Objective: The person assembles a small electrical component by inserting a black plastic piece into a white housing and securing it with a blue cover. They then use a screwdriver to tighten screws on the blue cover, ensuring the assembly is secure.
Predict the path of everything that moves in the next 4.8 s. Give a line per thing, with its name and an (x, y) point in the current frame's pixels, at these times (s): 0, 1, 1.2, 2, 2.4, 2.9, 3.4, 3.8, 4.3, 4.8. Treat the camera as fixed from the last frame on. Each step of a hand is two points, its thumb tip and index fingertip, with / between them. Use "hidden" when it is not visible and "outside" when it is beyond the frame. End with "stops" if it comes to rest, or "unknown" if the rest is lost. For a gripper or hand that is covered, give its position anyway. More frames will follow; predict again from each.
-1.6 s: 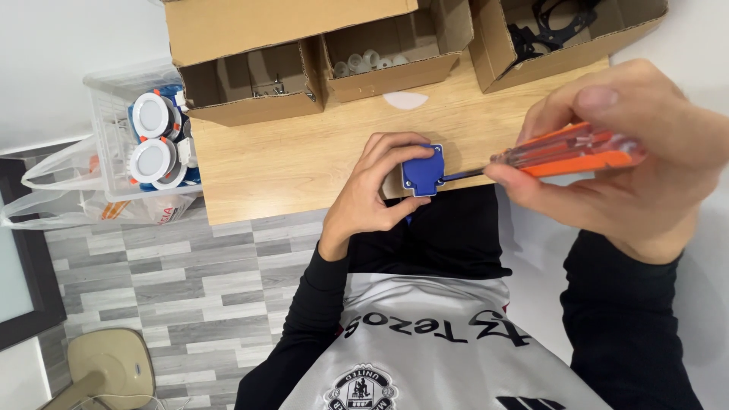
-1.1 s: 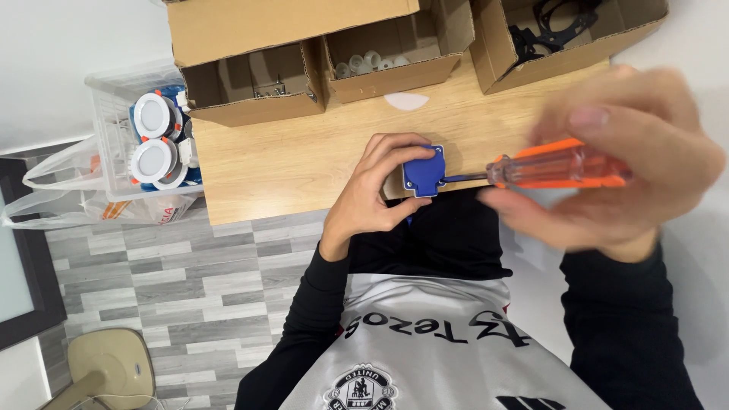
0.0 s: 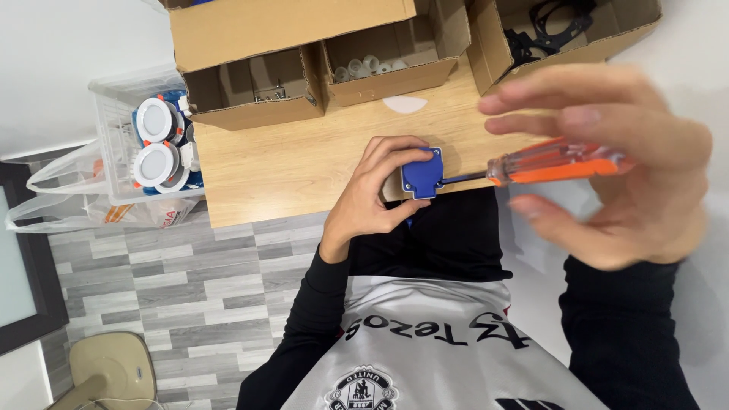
orange-handled screwdriver: (524, 166) (520, 171) (524, 170) (518, 178) (513, 168) (488, 178) (488, 161) (571, 120) (519, 122) (451, 124)
left hand: (431, 201)/(431, 157) (431, 201)/(431, 157) (431, 201)/(431, 157) (432, 200)/(432, 157) (432, 200)/(433, 158) (435, 199)/(427, 158) (435, 201)/(430, 160) (433, 205)/(429, 162) (449, 196)/(417, 139) (437, 187)/(406, 137)
right hand: (520, 197)/(566, 123) (491, 201)/(556, 123) (549, 190)/(573, 123) (533, 201)/(547, 136) (488, 187)/(547, 124) (462, 179)/(525, 141) (470, 200)/(527, 125) (606, 126)/outside (574, 120)/(611, 105) (491, 135)/(503, 114)

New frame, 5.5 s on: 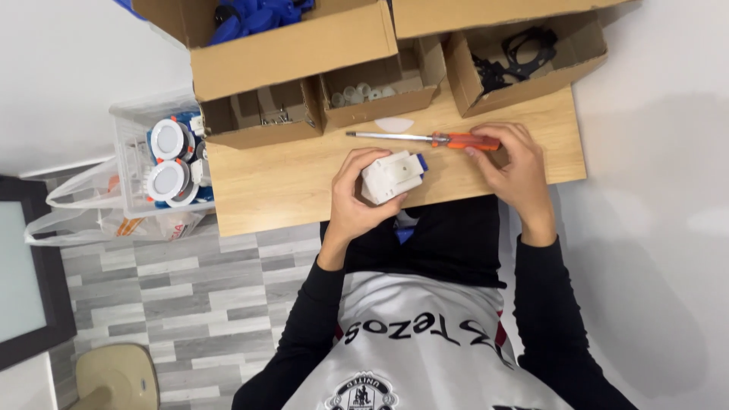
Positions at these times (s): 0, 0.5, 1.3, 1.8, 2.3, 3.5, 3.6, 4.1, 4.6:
white socket housing with blue cover: (393, 177) (406, 169) (410, 166) (412, 159) (411, 162) (412, 156) (414, 159) (410, 157) (413, 166)
left hand: (409, 195)/(390, 152) (411, 192)/(395, 152) (410, 193)/(384, 132) (410, 189)/(389, 134) (411, 186)/(394, 140) (406, 185)/(395, 140) (407, 188)/(396, 141) (405, 180)/(393, 135) (403, 186)/(393, 137)
right hand: (465, 149)/(473, 135) (454, 166)/(464, 144) (419, 197)/(425, 137) (419, 186)/(421, 139) (423, 186)/(421, 134) (433, 184)/(426, 127) (437, 177)/(428, 130) (423, 187)/(420, 128) (421, 193)/(420, 140)

